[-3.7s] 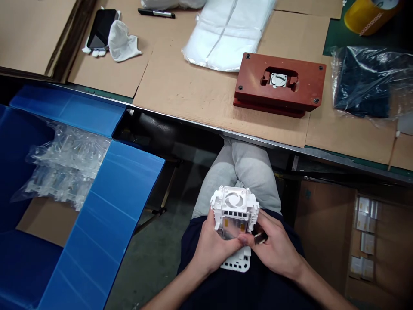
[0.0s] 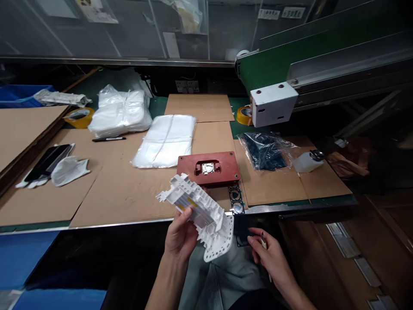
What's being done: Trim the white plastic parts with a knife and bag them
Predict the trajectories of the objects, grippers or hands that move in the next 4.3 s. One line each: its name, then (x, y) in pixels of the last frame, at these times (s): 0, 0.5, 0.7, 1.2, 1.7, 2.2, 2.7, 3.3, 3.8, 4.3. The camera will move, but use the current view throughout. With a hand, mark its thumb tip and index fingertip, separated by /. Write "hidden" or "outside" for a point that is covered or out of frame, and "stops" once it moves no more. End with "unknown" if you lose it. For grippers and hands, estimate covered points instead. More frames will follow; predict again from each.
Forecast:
white plastic housing: (199, 215) (205, 276) (202, 285) (200, 281) (204, 284) (200, 283) (225, 281) (226, 286) stops
cream utility knife: (265, 247) (236, 282) (235, 291) (230, 309) (247, 309) (240, 293) hidden hidden hidden hidden
strip of dark stickers: (238, 212) (232, 205) stops
left hand: (191, 208)/(195, 197) (212, 293)/(200, 271) (207, 299)/(197, 278) (204, 291)/(197, 278) (206, 296)/(198, 279) (203, 297)/(193, 281) (183, 293)/(182, 266) (196, 300)/(198, 266) stops
right hand: (251, 235)/(250, 231) (213, 296)/(214, 249) (211, 305)/(210, 259) outside/(203, 274) (227, 304)/(214, 294) (215, 304)/(218, 252) (233, 237)/(219, 249) (235, 235)/(207, 246) (232, 238)/(209, 242) (233, 241)/(210, 246)

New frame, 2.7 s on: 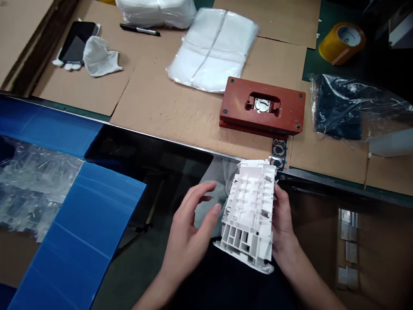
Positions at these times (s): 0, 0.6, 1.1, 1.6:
white plastic housing: (250, 214) (259, 219) stops
left hand: (218, 208)/(218, 188) (232, 218)/(231, 194) stops
right hand: (270, 183)/(249, 188) (275, 183)/(239, 182) (271, 184)/(241, 179) (273, 187)/(243, 182)

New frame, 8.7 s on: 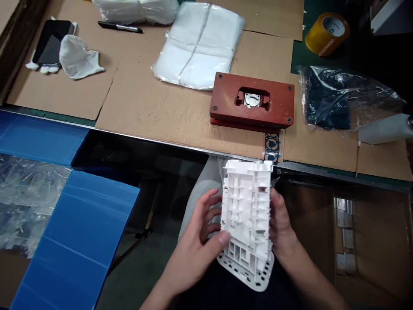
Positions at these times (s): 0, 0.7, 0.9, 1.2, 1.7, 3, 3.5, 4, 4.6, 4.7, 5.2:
white plastic housing: (247, 221) (216, 225) (221, 228) (223, 227) (221, 224) (205, 210) (205, 208) (205, 208) (206, 208) (207, 208) (231, 174)
cream utility knife: hidden (285, 185) (290, 190) (311, 198) (318, 198) (253, 220) (250, 216) (251, 214) (247, 211) (243, 211) (294, 174)
strip of dark stickers: (272, 148) (272, 148) (272, 148) (277, 156) (283, 153) (268, 151) stops
dark square sticker: hidden hidden hidden hidden (285, 176) (210, 211) (209, 210) (210, 210) (214, 212) (216, 211) (182, 163)
left hand: (229, 230)/(219, 192) (216, 223)/(213, 194) (225, 221)/(218, 197) (232, 220)/(220, 199) (228, 219)/(218, 203) (216, 217)/(205, 204) (213, 212)/(205, 202) (214, 211)/(205, 203) (215, 211)/(208, 203) (215, 211)/(209, 204) (217, 175)/(206, 162)

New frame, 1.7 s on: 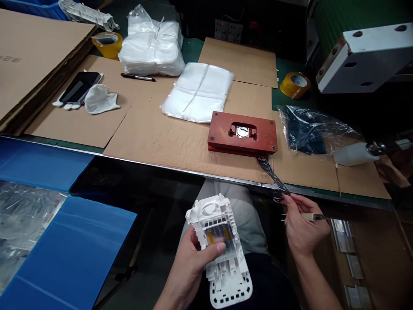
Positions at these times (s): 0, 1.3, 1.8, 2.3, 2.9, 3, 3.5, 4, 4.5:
white plastic housing: (220, 247) (204, 232) (204, 230) (205, 230) (206, 230) (207, 230) (229, 195) (278, 102) (248, 101)
cream utility knife: (308, 217) (249, 240) (247, 237) (248, 234) (244, 232) (240, 232) (281, 194) (360, 80) hidden
strip of dark stickers: (272, 176) (261, 174) stops
dark square sticker: (277, 196) (210, 233) (209, 232) (210, 232) (213, 234) (215, 233) (186, 186) hidden hidden
left hand: (226, 240)/(217, 226) (215, 240)/(205, 226) (212, 235)/(204, 224) (213, 234)/(205, 225) (214, 233)/(207, 225) (214, 234)/(208, 226) (217, 196)/(207, 185) (213, 193)/(209, 181) (190, 204)/(193, 195)
right hand: (286, 196)/(291, 196) (222, 234)/(231, 213) (220, 232)/(230, 212) (221, 230)/(230, 212) (214, 230)/(227, 203) (212, 232)/(227, 200) (275, 193)/(258, 170) (307, 103)/(320, 61) (252, 123)/(238, 63)

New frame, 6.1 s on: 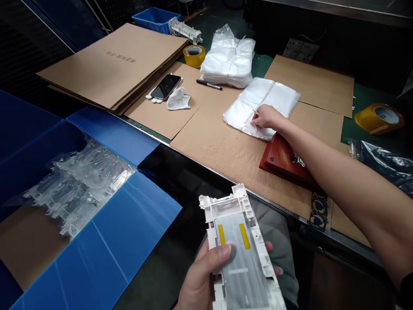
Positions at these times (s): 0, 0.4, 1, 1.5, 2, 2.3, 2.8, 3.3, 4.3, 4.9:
white plastic housing: (237, 254) (237, 255) (229, 259) (235, 254) (221, 266) (236, 262) (221, 268) (223, 262) (234, 229) (222, 245)
cream utility knife: (256, 113) (266, 97) (311, 122) (300, 252) (311, 267) (300, 264) (290, 300) (280, 276) (265, 238) hidden
clear plastic bag: (258, 116) (257, 113) (264, 117) (273, 192) (267, 241) (307, 244) (285, 240) (254, 242) (233, 226) (225, 260)
left hand: (231, 243)/(245, 224) (233, 251)/(254, 235) (228, 246)/(241, 226) (235, 240)/(232, 217) (221, 254)/(221, 231) (227, 277)/(228, 223) (234, 265)/(232, 239) (215, 224)/(218, 220) (239, 252)/(241, 256) (206, 222)/(225, 228)
right hand: (252, 124)/(255, 123) (261, 110)/(270, 114) (276, 129)/(279, 129) (266, 241)/(265, 238) (289, 241)/(284, 237) (274, 251)/(261, 235) (274, 278)/(262, 277) outside/(226, 275) (243, 240)/(249, 249) (233, 280)/(239, 293)

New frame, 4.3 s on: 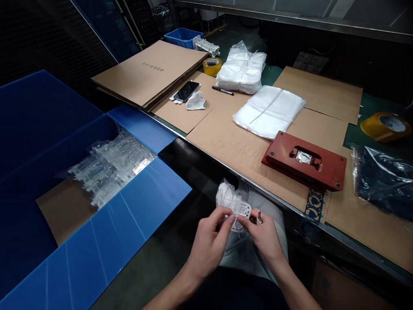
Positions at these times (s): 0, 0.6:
white plastic housing: (232, 205) (221, 221)
clear plastic bag: (231, 202) (223, 232)
left hand: (234, 217)/(235, 223) (209, 202)/(225, 211)
right hand: (239, 217)/(244, 226) (227, 246)/(232, 256)

